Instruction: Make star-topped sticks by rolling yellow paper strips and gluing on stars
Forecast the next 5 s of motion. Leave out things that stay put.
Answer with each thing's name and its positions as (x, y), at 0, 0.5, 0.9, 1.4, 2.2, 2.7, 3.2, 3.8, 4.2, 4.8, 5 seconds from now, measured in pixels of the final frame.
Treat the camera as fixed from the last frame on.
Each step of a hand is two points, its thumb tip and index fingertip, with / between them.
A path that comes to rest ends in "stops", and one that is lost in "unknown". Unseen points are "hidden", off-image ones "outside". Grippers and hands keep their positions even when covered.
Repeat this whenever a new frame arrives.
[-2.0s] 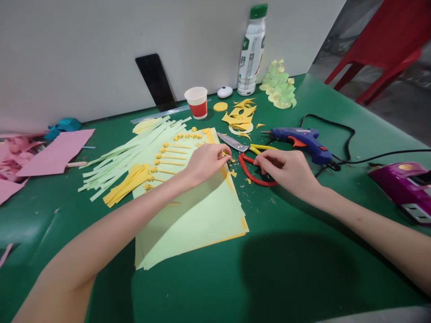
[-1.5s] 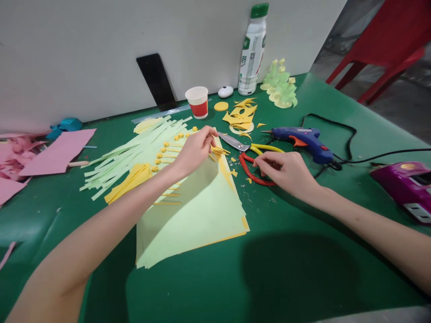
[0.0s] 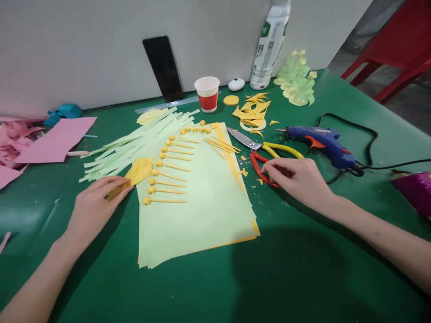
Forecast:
yellow paper strip: hidden (128, 178) (127, 178) (122, 184) (117, 184) (234, 248) (232, 256) stops
left hand: (130, 187)/(131, 184) (123, 186)/(124, 185) (120, 185)/(122, 187) (130, 185)/(129, 182) (120, 183)/(116, 180) (243, 239)/(232, 242) (241, 247)/(238, 252) (240, 250)/(240, 256) stops
right hand: (268, 169)/(267, 179) (269, 169)/(267, 179) (268, 170)/(266, 178) (268, 170)/(267, 180) (265, 169)/(263, 177) (246, 180)/(248, 193) (223, 143)/(225, 141) (224, 137)/(220, 135) (212, 148)/(215, 143) (215, 136)/(218, 140) (222, 137)/(218, 140)

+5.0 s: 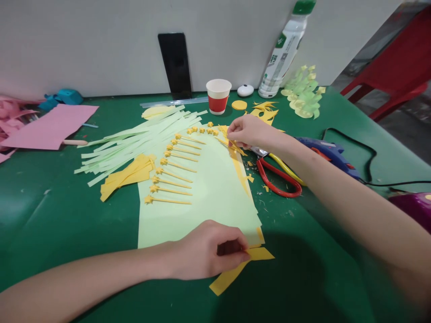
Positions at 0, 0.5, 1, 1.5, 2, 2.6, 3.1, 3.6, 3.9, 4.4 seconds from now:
yellow paper strip: (239, 266) (240, 263) (230, 226) (254, 255) (251, 242) (252, 241) (251, 238) (245, 246) (245, 239) (244, 245)
left hand: (250, 260)/(247, 265) (250, 255)/(248, 260) (236, 208)/(229, 217) (239, 208)/(241, 215) (238, 214)/(242, 223) (240, 216)/(238, 221) (239, 213)/(243, 216) (239, 221)/(238, 225) (237, 211)/(238, 220) (239, 221)/(238, 223)
right hand: (231, 140)/(228, 142) (227, 138)/(229, 139) (238, 188)/(236, 197) (237, 219)/(256, 229) (239, 218)/(262, 232) (242, 222)/(264, 234) (240, 217)/(261, 233) (242, 223)/(245, 233) (242, 219)/(243, 228) (241, 220)/(245, 231)

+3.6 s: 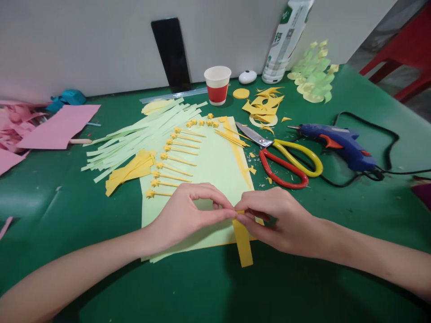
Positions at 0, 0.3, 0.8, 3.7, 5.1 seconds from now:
left hand: (237, 214)/(236, 218) (234, 203)/(235, 212) (237, 214)/(236, 216) unknown

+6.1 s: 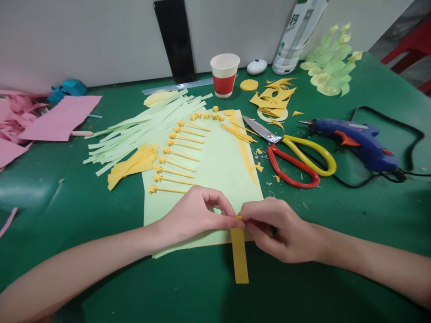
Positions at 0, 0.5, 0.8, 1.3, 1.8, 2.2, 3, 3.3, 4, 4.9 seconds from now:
yellow paper strip: (239, 251) (230, 256) (229, 258) (219, 262) (232, 238) (224, 254) (232, 259) (228, 254) (241, 251) (238, 243)
left hand: (244, 228)/(234, 224) (241, 229)/(236, 231) (242, 235)/(233, 237) (242, 249)/(228, 238) (246, 221)/(250, 237) (246, 227)/(244, 230) (250, 226)/(247, 237) (246, 236)/(242, 234) (253, 225)/(254, 237) (250, 235)/(244, 232)
right hand: (249, 228)/(259, 241) (242, 228)/(240, 229) (241, 232)/(241, 233) (242, 235)/(241, 241) (250, 214)/(245, 223) (247, 218)/(245, 224) (245, 212)/(245, 218) (245, 216)/(244, 222) (247, 207)/(247, 214) (240, 215)/(243, 225)

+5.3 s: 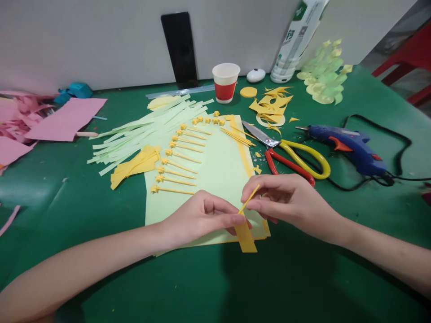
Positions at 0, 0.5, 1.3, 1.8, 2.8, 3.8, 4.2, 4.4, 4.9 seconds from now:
yellow paper strip: (243, 224) (240, 228) (246, 210) (249, 200) (245, 198) (234, 197) (236, 195) (236, 194) (242, 184)
left hand: (248, 221)/(250, 231) (252, 243)/(240, 234) (258, 242)/(236, 228) (250, 219)/(253, 233) (244, 211)/(247, 196) (235, 198)/(243, 204) (229, 199)/(234, 197) (230, 198)/(231, 197) (225, 183)/(229, 199)
right hand: (241, 205)/(244, 209) (239, 220)/(241, 228) (238, 217)/(245, 227) (243, 207)/(245, 215) (237, 213)/(246, 226) (238, 210)/(239, 219) (241, 196)/(242, 202) (243, 195)/(242, 202) (261, 183)/(258, 193)

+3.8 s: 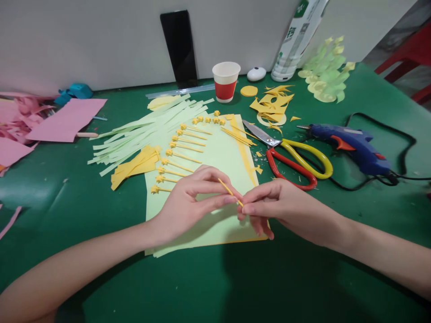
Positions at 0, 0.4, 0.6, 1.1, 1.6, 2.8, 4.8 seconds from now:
yellow paper strip: (235, 197) (237, 195) (237, 194) (242, 184) (243, 176) (244, 177) (248, 205)
left hand: (236, 198)/(244, 205) (230, 199)/(235, 198) (230, 198)/(232, 197) (226, 184)/(229, 200) (223, 181)/(226, 181) (217, 177)/(217, 198) (234, 213)/(240, 215)
right hand: (239, 211)/(240, 220) (242, 197)/(243, 203) (243, 196)/(243, 202) (262, 183)/(259, 194) (268, 176)/(268, 184) (280, 170)/(279, 179) unknown

